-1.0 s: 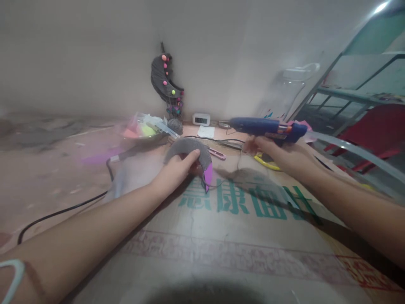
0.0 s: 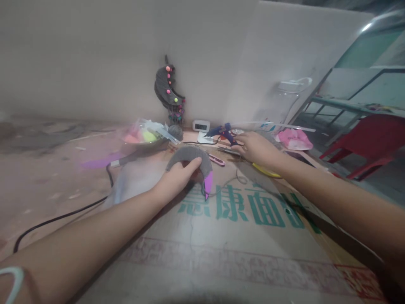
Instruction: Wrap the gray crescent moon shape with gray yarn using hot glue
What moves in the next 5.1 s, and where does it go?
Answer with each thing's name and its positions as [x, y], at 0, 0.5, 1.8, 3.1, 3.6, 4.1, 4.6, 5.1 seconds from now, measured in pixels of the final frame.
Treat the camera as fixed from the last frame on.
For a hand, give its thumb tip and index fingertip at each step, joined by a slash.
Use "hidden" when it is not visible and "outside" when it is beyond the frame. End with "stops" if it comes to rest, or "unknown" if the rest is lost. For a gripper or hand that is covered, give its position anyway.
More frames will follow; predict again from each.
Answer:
gray yarn-wrapped crescent with purple tip: [196, 155] [195, 153] [200, 158] [213, 152] stops
loose gray yarn strand: [237, 177] [214, 193] [221, 179] [227, 174] [222, 182] [222, 181] [225, 176] [225, 177]
left hand: [201, 159]/[198, 168] [200, 156]/[197, 170] [206, 163]/[204, 174] [218, 186]/[218, 176] [214, 185]/[216, 175] [214, 186]/[217, 175] [213, 185]/[216, 174] [215, 185]/[214, 177]

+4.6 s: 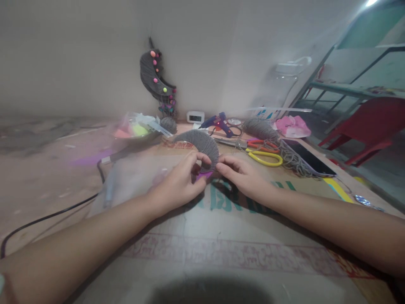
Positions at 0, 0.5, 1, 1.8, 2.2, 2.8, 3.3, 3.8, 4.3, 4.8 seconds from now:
gray yarn-wrapped crescent with purple tip: [204, 142] [205, 144] [204, 143] [199, 147] [199, 149] [194, 146] [195, 147] [194, 146] [197, 149] [199, 151]
loose gray yarn strand: [216, 167] [216, 167] [216, 168] [213, 174] [214, 173] [215, 164] [220, 165] [216, 167] [214, 167] [212, 176]
left hand: [206, 177]/[209, 166] [208, 176]/[207, 169] [213, 181]/[207, 169] [204, 159]/[198, 169] [205, 159]/[196, 173] [200, 154]/[192, 171] [201, 155]/[192, 170] [201, 155]/[192, 171] [203, 157]/[193, 172] [206, 160]/[194, 174]
right hand: [214, 166]/[216, 174] [214, 165]/[219, 175] [214, 167]/[219, 177] [209, 175]/[210, 175] [212, 174]/[214, 176] [219, 162]/[214, 164] [225, 158]/[226, 169] [220, 165]/[218, 165] [211, 168]/[209, 169] [209, 177]/[210, 181]

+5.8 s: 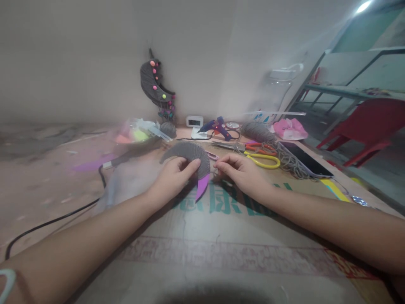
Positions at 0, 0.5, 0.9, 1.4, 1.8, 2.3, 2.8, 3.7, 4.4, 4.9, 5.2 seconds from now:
gray yarn-wrapped crescent with purple tip: [195, 152] [195, 152] [195, 152] [199, 153] [204, 161] [199, 152] [194, 148] [191, 144] [188, 146] stops
blue hot glue gun: [215, 127] [215, 127] [215, 127] [215, 127] [215, 127] [215, 127] [215, 127] [214, 125] [249, 147] [240, 172] [240, 170]
loose gray yarn strand: [215, 168] [215, 169] [215, 170] [213, 173] [213, 175] [211, 172] [204, 181] [208, 188] stops
left hand: [201, 159]/[193, 176] [201, 160]/[194, 176] [202, 161]/[194, 178] [205, 163]/[196, 177] [205, 170]/[207, 173] [200, 159]/[195, 175] [196, 155]/[194, 163] [196, 155]/[191, 160] stops
right hand: [215, 163]/[217, 169] [216, 167]/[217, 167] [217, 168]/[217, 166] [211, 172]/[214, 179] [214, 173]/[210, 170] [214, 175]/[211, 163] [219, 178]/[216, 181] [215, 135]/[218, 130] [235, 156]/[233, 157] [229, 179]/[234, 178] [228, 178]/[238, 177]

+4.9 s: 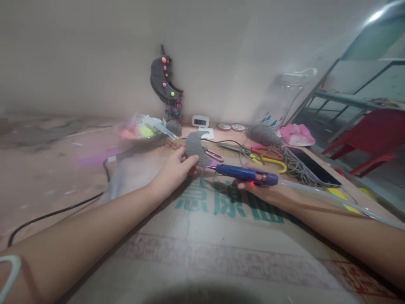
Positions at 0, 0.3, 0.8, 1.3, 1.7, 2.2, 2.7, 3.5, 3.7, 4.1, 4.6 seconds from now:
blue hot glue gun: [247, 175] [247, 173] [246, 174] [244, 175] [244, 175] [246, 173] [249, 171] [260, 142] [253, 122] [220, 125] [223, 127]
right hand: [235, 182]/[239, 181] [233, 181]/[244, 180] [233, 181]/[242, 182] [233, 180]/[245, 182] [232, 181]/[243, 182] [233, 179]/[244, 181] [234, 176]/[239, 175] [251, 148]/[250, 165] [247, 131]/[242, 141] [219, 130]/[222, 133] [233, 143]/[234, 135]

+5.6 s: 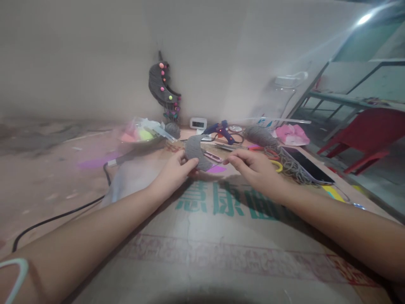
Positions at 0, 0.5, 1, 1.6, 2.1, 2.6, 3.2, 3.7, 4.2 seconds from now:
gray yarn-wrapped crescent with purple tip: [194, 149] [196, 151] [198, 153] [201, 156] [213, 163] stops
loose gray yarn strand: [223, 163] [223, 164] [220, 170] [220, 170] [221, 170] [221, 169] [222, 169] [222, 169] [224, 162]
left hand: [201, 160]/[198, 160] [203, 161]/[201, 159] [206, 164]/[204, 161] [208, 167]/[208, 163] [210, 175]/[208, 157] [211, 186]/[214, 172] [209, 185]/[215, 173] [216, 189]/[215, 173] [209, 167]/[206, 165]
right hand: [228, 158]/[224, 167] [229, 159]/[225, 153] [220, 171]/[219, 172] [220, 169]/[219, 173] [215, 172]/[221, 180] stops

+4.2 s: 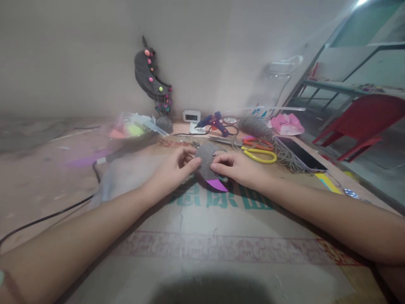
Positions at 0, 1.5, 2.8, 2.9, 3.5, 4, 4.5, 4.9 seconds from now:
gray yarn-wrapped crescent with purple tip: [206, 157] [193, 148] [190, 147] [191, 148] [195, 152] [195, 152] [197, 155] [198, 156]
pink thread snips: hidden [235, 117] [217, 165] [216, 166] [216, 167] [217, 161] [215, 164] [215, 165]
left hand: [201, 160]/[199, 158] [193, 154]/[190, 159] [194, 158]/[194, 157] [196, 159]/[195, 158] [198, 162]/[200, 160] [198, 162]/[198, 160] [201, 166]/[205, 160] [201, 166]/[204, 160]
right hand: [208, 167]/[215, 174] [235, 128]/[231, 122] [221, 164]/[210, 157] [220, 165]/[209, 159] [219, 168]/[210, 165] [220, 165]/[211, 158] stops

